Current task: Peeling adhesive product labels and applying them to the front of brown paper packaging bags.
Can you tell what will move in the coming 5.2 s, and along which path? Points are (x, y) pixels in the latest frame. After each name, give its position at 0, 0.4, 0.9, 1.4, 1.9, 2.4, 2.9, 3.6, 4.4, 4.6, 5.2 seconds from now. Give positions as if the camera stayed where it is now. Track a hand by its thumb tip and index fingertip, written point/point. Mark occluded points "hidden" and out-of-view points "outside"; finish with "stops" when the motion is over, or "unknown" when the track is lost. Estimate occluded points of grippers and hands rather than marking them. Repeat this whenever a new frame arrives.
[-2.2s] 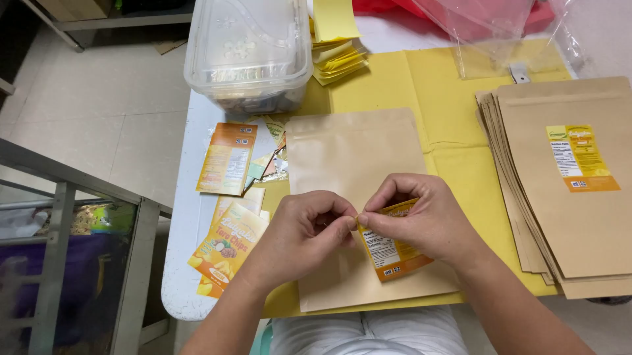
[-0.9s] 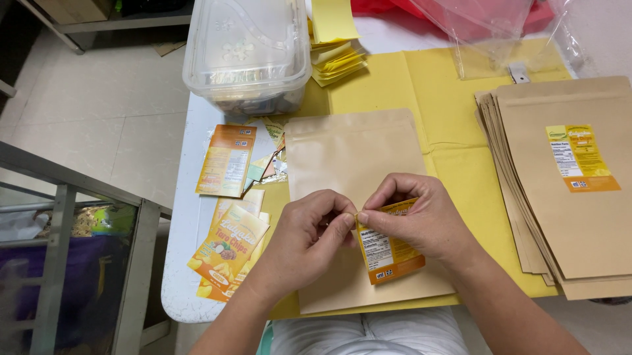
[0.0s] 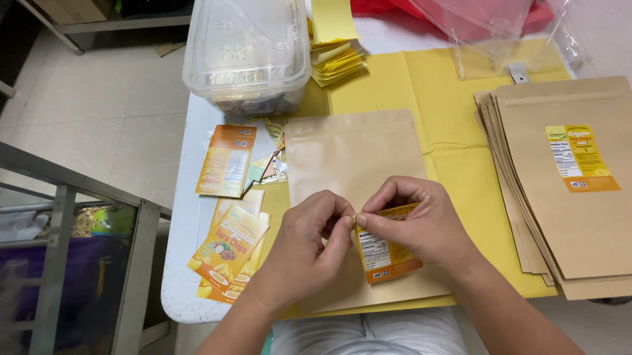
yellow-orange nutrition facts label: (389, 247) (389, 245) (386, 244) (391, 246) (392, 244) (389, 241) (358, 204) (371, 204) (379, 204) (361, 204) (359, 179)
yellow label backing sheet: hidden hidden hidden hidden hidden hidden (356, 201) (356, 182) (353, 181) hidden hidden
left hand: (346, 219)/(349, 228) (349, 222)/(350, 226) (346, 226)/(350, 232) (353, 227)/(356, 235) (353, 226)/(356, 234) (347, 224)/(350, 230) (346, 218)/(345, 224) (380, 232)/(358, 215) (332, 212)/(352, 196) (330, 209)/(342, 205) (345, 180)/(347, 173)
right hand: (357, 220)/(371, 218) (361, 222)/(373, 221) (360, 226)/(369, 229) (364, 228)/(376, 224) (363, 228)/(376, 224) (361, 225)/(371, 226) (366, 206)/(404, 168) (371, 217)/(371, 212) (375, 223)/(363, 190) (374, 221)/(390, 170) (367, 170)/(364, 175)

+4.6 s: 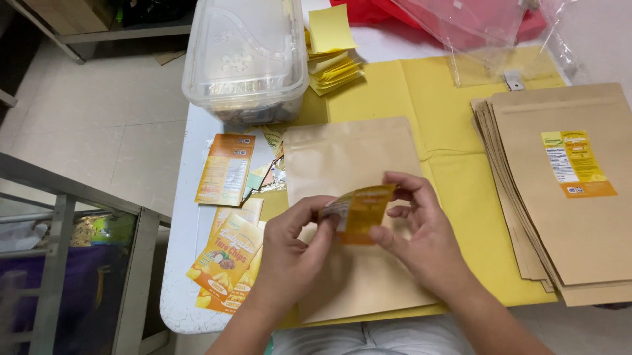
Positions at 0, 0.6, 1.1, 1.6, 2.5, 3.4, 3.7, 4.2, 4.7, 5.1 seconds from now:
yellow-orange nutrition facts label: (359, 212) (358, 185) (353, 180) (354, 178) (355, 178) (357, 181) (357, 184) (347, 176) (350, 196) (350, 191)
yellow label backing sheet: hidden hidden hidden hidden hidden hidden hidden (360, 200) (382, 292) (367, 19)
left hand: (328, 218)/(341, 213) (343, 188)/(345, 180) (333, 185)/(322, 175) (335, 186)/(332, 181) (336, 190)/(336, 185) (338, 190)/(330, 160) (328, 198)/(325, 179) (326, 223)/(339, 192) (349, 316)/(347, 318) (334, 38)/(336, 43)
right hand: (372, 229)/(388, 177) (365, 178)/(362, 183) (367, 180)/(372, 168) (370, 181)/(366, 178) (370, 182)/(364, 184) (376, 184)/(360, 160) (379, 181)/(366, 165) (333, 155)/(322, 168) (331, 174)/(328, 170) (333, 214)/(325, 172)

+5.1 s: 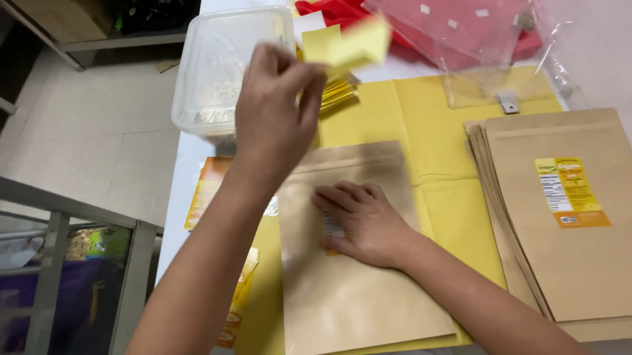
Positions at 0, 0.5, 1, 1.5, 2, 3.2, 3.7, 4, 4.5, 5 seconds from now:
brown paper pouch: (355, 247) (355, 247) (355, 247) (355, 247) (355, 247) hidden (559, 233) stops
yellow label backing sheet: (357, 46) (323, 46) (325, 55) stops
yellow Taro Chips label: (245, 271) (245, 271) (245, 271) (245, 271) (245, 271) (245, 271) (245, 271) (225, 281) (216, 281) (216, 288)
left hand: (320, 77)/(322, 81) (342, 92)/(347, 75) (294, 256)/(275, 230) (294, 248)/(276, 227) (293, 247)/(276, 221) (307, 251)/(289, 196) (193, 227)/(180, 210) (226, 302)/(195, 277) (220, 305)/(186, 283) (219, 304)/(190, 288)
right hand: (323, 243)/(316, 199) (321, 237)/(331, 184) (369, 241)/(398, 198) stops

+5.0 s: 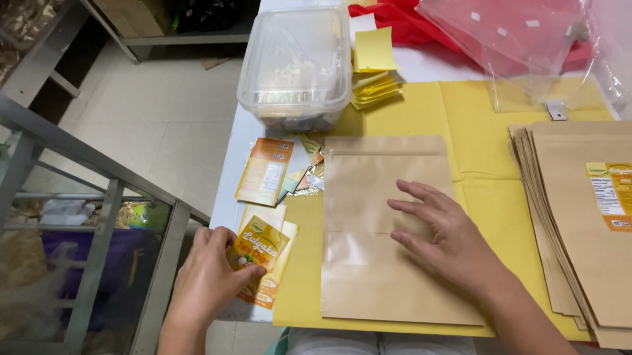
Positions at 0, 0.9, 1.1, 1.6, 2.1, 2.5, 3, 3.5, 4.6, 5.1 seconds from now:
yellow Taro Chips label: (257, 251) (413, 258) (415, 260) (415, 257) (418, 254) (421, 253) (426, 256) (427, 259) hidden (407, 215)
yellow label backing sheet: hidden hidden hidden hidden hidden hidden hidden hidden (376, 206) (386, 196)
left hand: (257, 266)/(233, 249) (383, 228)/(388, 228) (384, 232)/(388, 233) (385, 234)/(387, 234) (387, 236)/(387, 238) (382, 237)/(386, 241) (388, 242)/(392, 247) (387, 243)/(393, 251) (395, 242)/(394, 246) (383, 220)/(379, 229)
right hand: (396, 236)/(388, 205) (390, 239)/(397, 224) (390, 241)/(396, 227) (394, 238)/(401, 195) (398, 237)/(404, 191) (397, 238)/(406, 193) (400, 241)/(406, 189) (399, 243)/(400, 188) (399, 238)/(403, 220) (409, 232)/(407, 226)

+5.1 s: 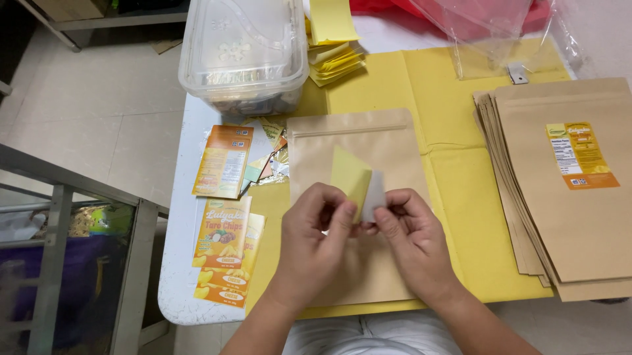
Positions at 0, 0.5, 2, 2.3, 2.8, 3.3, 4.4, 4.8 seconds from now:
yellow Taro Chips label: (373, 196) (379, 184) (355, 173) (355, 171) (356, 170) (355, 171) (356, 172) (356, 178)
left hand: (348, 203)/(345, 213) (358, 209)/(356, 186) (343, 198)/(342, 173) (345, 198)/(343, 170) (345, 199)/(344, 169) (345, 199)/(343, 169) (346, 196)/(352, 167) (348, 192)/(347, 154)
right hand: (378, 212)/(376, 206) (387, 203)/(369, 185) (368, 197)/(369, 170) (368, 198)/(369, 171) (368, 198)/(370, 172) (368, 199)/(369, 171) (368, 200)/(358, 171) (367, 180)/(353, 154)

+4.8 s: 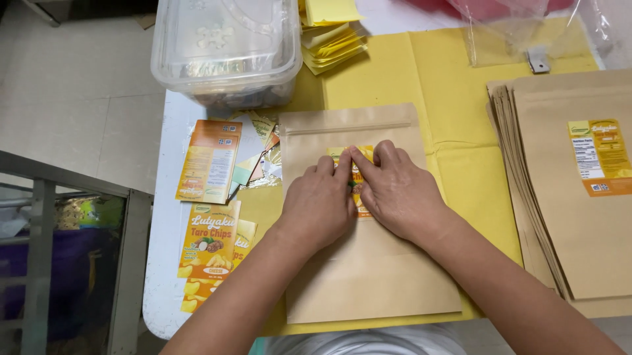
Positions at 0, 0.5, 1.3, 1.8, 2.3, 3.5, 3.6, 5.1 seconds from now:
yellow Taro Chips label: (354, 182) (356, 182) (358, 183) (356, 185) (354, 180) (353, 190) (353, 190) (355, 198)
brown paper pouch: (360, 209) (360, 209) (360, 209) (360, 209) (360, 209) (360, 209) (360, 209) (375, 220)
yellow label backing sheet: hidden hidden hidden hidden (365, 235) outside (329, 1) (329, 1)
left hand: (346, 196)/(345, 154) (335, 190)/(346, 152) (326, 188)/(327, 155) (323, 239)/(333, 228) (348, 279)/(352, 280) (324, 12)/outside (338, 62)/(340, 40) (331, 268)/(315, 229)
right hand: (367, 184)/(352, 154) (372, 181)/(358, 154) (382, 178)/(373, 153) (347, 144)/(328, 150) (338, 155)/(329, 153) (340, 195)/(332, 159) (356, 185)/(345, 156) (443, 209)/(437, 197)

